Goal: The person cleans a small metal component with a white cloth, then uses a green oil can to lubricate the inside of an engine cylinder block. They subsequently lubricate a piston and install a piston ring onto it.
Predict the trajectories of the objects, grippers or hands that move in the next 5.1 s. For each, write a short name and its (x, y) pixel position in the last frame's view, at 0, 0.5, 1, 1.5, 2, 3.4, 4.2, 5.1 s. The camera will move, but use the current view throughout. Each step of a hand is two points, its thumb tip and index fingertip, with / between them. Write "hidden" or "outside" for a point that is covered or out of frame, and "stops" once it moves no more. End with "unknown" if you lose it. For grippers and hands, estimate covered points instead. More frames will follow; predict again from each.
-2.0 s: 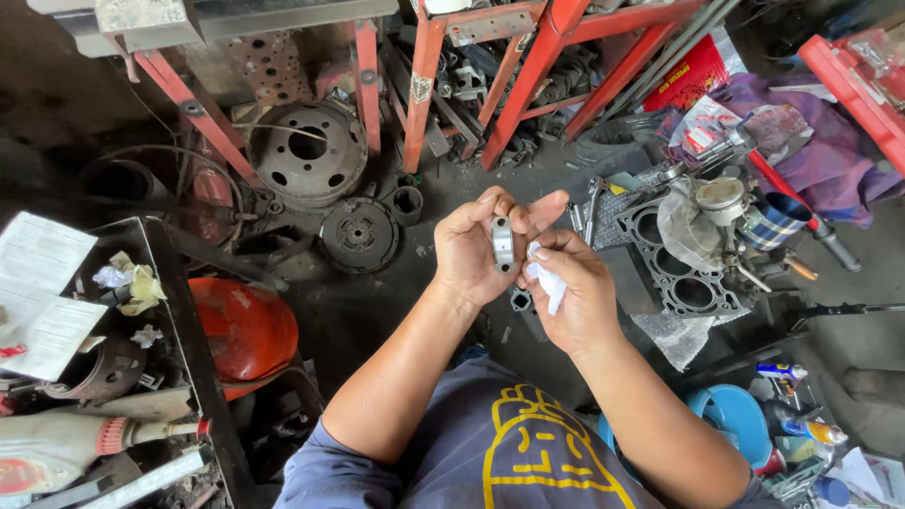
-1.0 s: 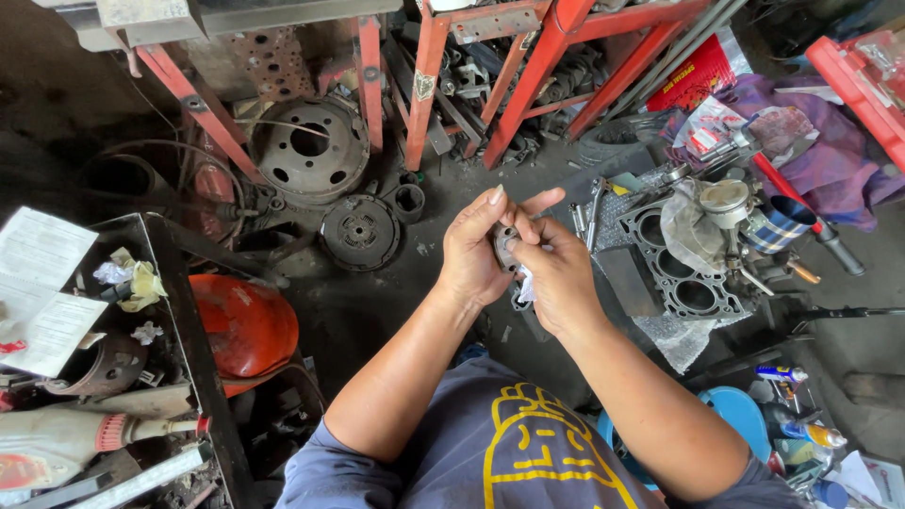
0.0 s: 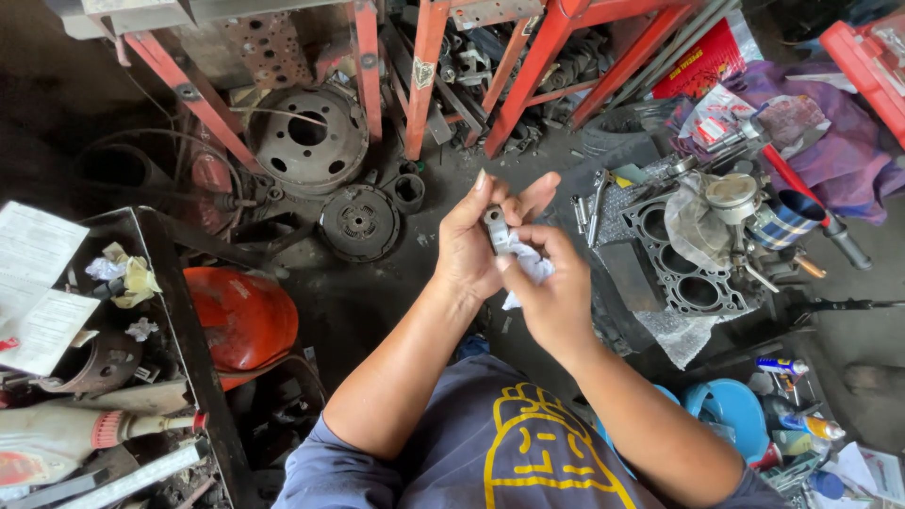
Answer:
small metal connecting rod cap: (499, 233) (500, 236) (474, 219) (487, 207) (488, 212) (493, 222) (488, 235) (507, 121)
small white cloth: (527, 267) (539, 251) (551, 241) (532, 235) (527, 223) (515, 232) (522, 231) (585, 133)
left hand: (483, 175)/(496, 197) (486, 197)/(536, 203) (455, 193)/(496, 179) (468, 191)/(500, 180) (472, 196)/(503, 196) (473, 207)/(501, 198) (486, 209)/(514, 205) (448, 100)/(518, 86)
right hand: (500, 262)/(513, 238) (518, 246)/(519, 226) (529, 230)/(523, 212) (501, 223)/(516, 212) (501, 214)/(524, 196) (492, 237)/(510, 190) (506, 231)/(513, 201) (573, 128)/(573, 110)

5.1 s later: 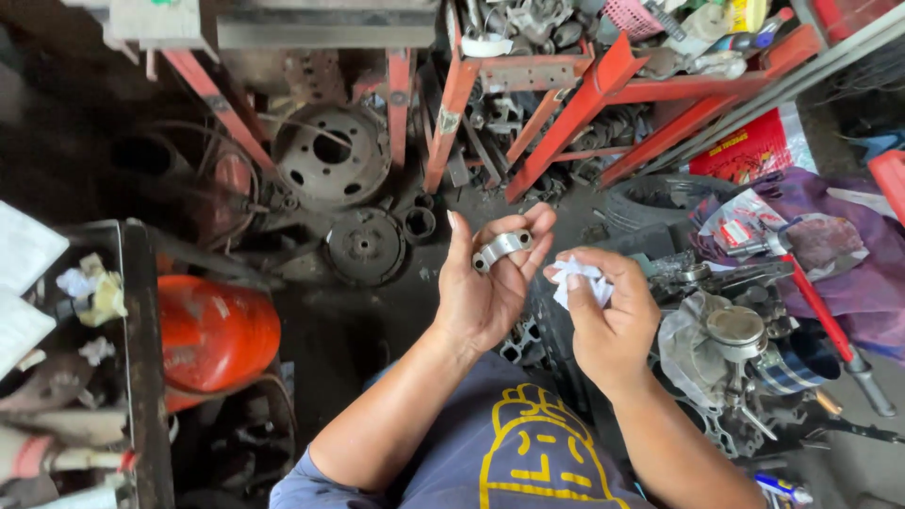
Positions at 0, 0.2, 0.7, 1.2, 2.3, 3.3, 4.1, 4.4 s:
small metal connecting rod cap: (502, 247) (495, 225) (460, 228) (446, 240) (485, 265) (471, 263) (481, 274) (485, 274)
small white cloth: (581, 281) (548, 260) (478, 259) (465, 267) (465, 323) (468, 322) (496, 308) (501, 306)
left hand: (446, 212)/(521, 216) (441, 193)/(511, 199) (429, 198)/(483, 211) (420, 208)/(476, 208) (472, 231)/(516, 221) (453, 201)/(508, 221) (491, 207)/(489, 262) (492, 213)/(493, 263)
right hand: (570, 272)/(574, 255) (544, 251)/(541, 240) (464, 240)/(500, 226) (454, 253)/(481, 235) (480, 262)/(485, 267) (463, 292)/(475, 254) (456, 274)/(492, 294) (463, 276)/(496, 292)

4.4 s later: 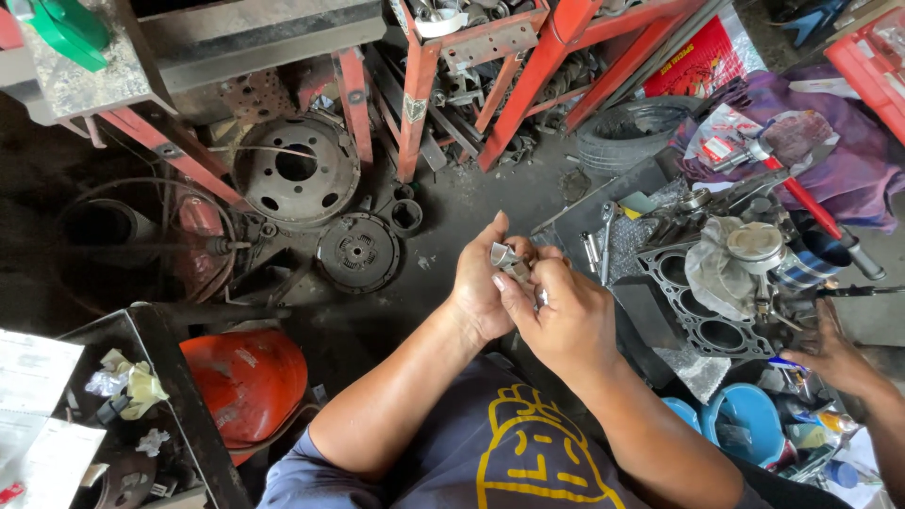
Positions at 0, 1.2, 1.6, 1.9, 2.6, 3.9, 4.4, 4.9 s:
small metal connecting rod cap: (516, 270) (520, 275) (536, 278) (556, 276) (576, 265) (574, 254) (568, 262) (578, 265)
small white cloth: (543, 297) hidden (548, 307) (553, 307) (560, 307) hidden (593, 293) (604, 277)
curved metal bearing shell: (502, 254) (520, 258) (549, 261) (569, 256) (570, 238) hidden (567, 268) (578, 270)
left hand: (500, 207)/(520, 257) (505, 204)/(521, 260) (572, 214)/(562, 245) (606, 226)/(587, 246) (565, 184)/(581, 245) (579, 260)/(565, 234) (563, 275)/(556, 259) (577, 266)/(576, 245)
right hand: (498, 279)/(534, 284) (506, 287)/(529, 301) (516, 281)/(533, 294) (539, 275)/(551, 287) (574, 267)/(575, 272) (553, 249)/(554, 250) (563, 266)/(570, 253) (581, 266)/(589, 244)

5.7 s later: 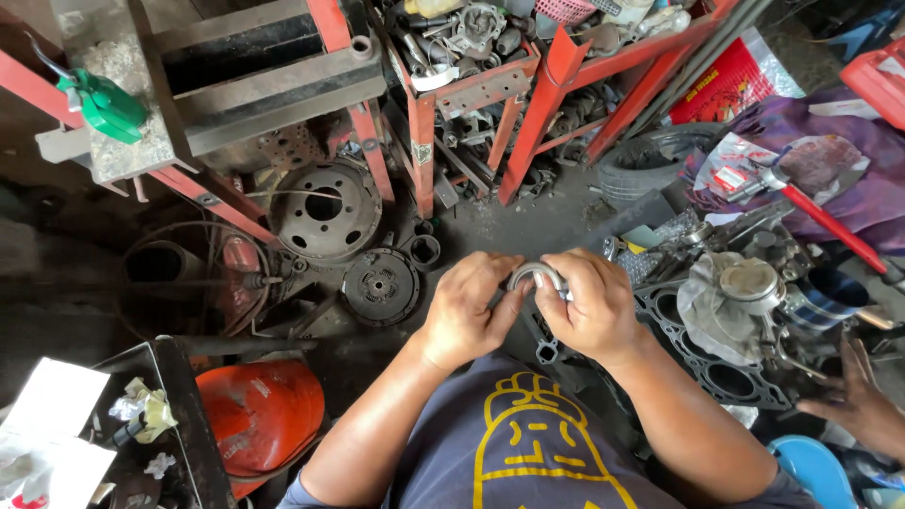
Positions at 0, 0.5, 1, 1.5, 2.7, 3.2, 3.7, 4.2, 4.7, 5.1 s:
small metal connecting rod cap: (536, 270) (546, 258) (497, 264) (474, 286) (486, 293) (544, 283) (548, 277) (550, 272) (510, 292) (501, 300)
small white cloth: (568, 294) (575, 258) (548, 276) (517, 315) (498, 319) (559, 283) (638, 282) (563, 277) (513, 321) (504, 297)
curved metal bearing shell: (536, 276) (546, 261) (497, 264) (474, 286) hidden hidden (548, 277) hidden hidden hidden
left hand: (527, 280)/(525, 263) (520, 274)/(519, 289) (486, 251)/(499, 256) (459, 269)/(487, 265) (471, 266)/(492, 284) (525, 246)/(569, 241) (504, 232)/(587, 243) (508, 227)/(581, 241) (474, 245)/(541, 280) (467, 258)/(527, 290)
right hand: (543, 271)/(546, 258) (541, 269)/(541, 260) (513, 273)/(508, 235) (498, 305)/(512, 269) (506, 320)/(488, 307) (547, 295)/(554, 278) (634, 279)/(638, 263) (575, 293)/(566, 277) (510, 323)/(499, 314) (502, 312)/(489, 300)

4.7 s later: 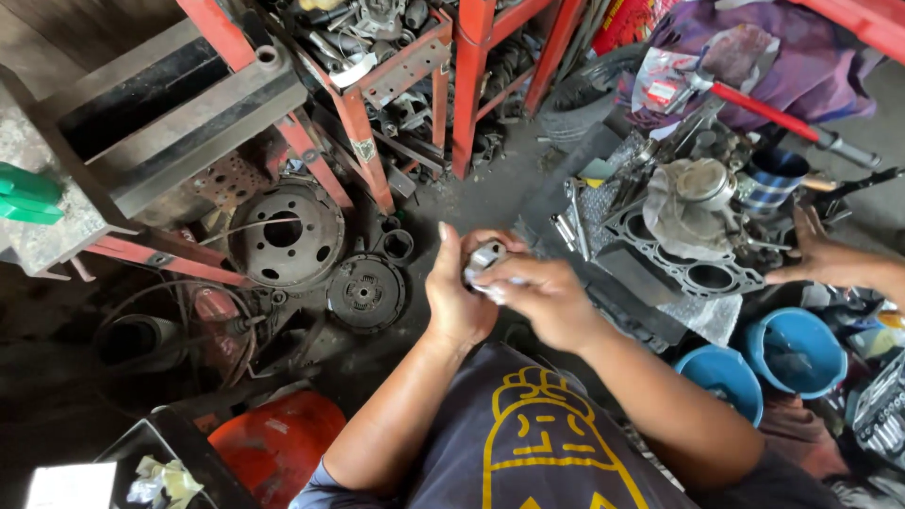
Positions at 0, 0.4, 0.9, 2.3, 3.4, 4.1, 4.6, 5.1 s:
small metal connecting rod cap: (484, 260) (478, 271) (516, 268) (648, 236) (704, 316) (687, 331) (705, 323) (709, 281)
small white cloth: (495, 287) (479, 267) (522, 294) (638, 240) (692, 310) (696, 322) (698, 330) (747, 327)
left hand: (435, 227)/(509, 240) (433, 241)/(500, 253) (474, 242)/(533, 260) (631, 189)/(673, 215) (692, 270)/(720, 300) (678, 288)/(706, 312) (689, 274)/(720, 309) (703, 223)/(739, 268)
right hand: (493, 289)/(480, 285) (482, 282)/(467, 274) (524, 294)/(507, 283) (632, 240)/(643, 215) (686, 310)/(691, 288) (669, 324)/(676, 304) (707, 331)/(717, 298) (755, 328)/(765, 318)

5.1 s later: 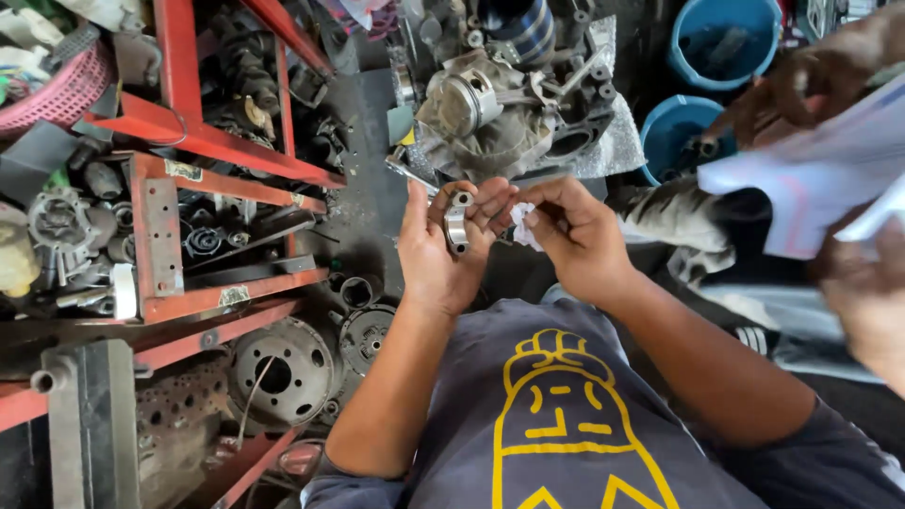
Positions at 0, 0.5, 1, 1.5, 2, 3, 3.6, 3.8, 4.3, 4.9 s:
small metal connecting rod cap: (457, 223) (478, 289) (531, 363) (542, 431) (530, 463) (570, 284) (618, 193) (616, 189) (613, 180) (613, 180)
small white cloth: (525, 225) (495, 286) hidden hidden hidden hidden hidden hidden hidden hidden
left hand: (402, 181)/(467, 188) (454, 262)/(475, 266) (497, 352)/(516, 346) (509, 420)/(529, 416) (497, 447)/(520, 444) (555, 270)/(560, 268) (529, 400)/(501, 385) (524, 397)/(497, 385) (524, 383)/(498, 370) (540, 284)/(563, 283)
right hand: (532, 217)/(530, 203) (482, 302)/(469, 268) (541, 374)/(532, 378) (554, 446)/(544, 451) (532, 454)/(530, 464) (575, 286)/(557, 270) (616, 199)/(615, 192) (619, 172)/(621, 165) (632, 177)/(625, 171) (567, 309)/(553, 295)

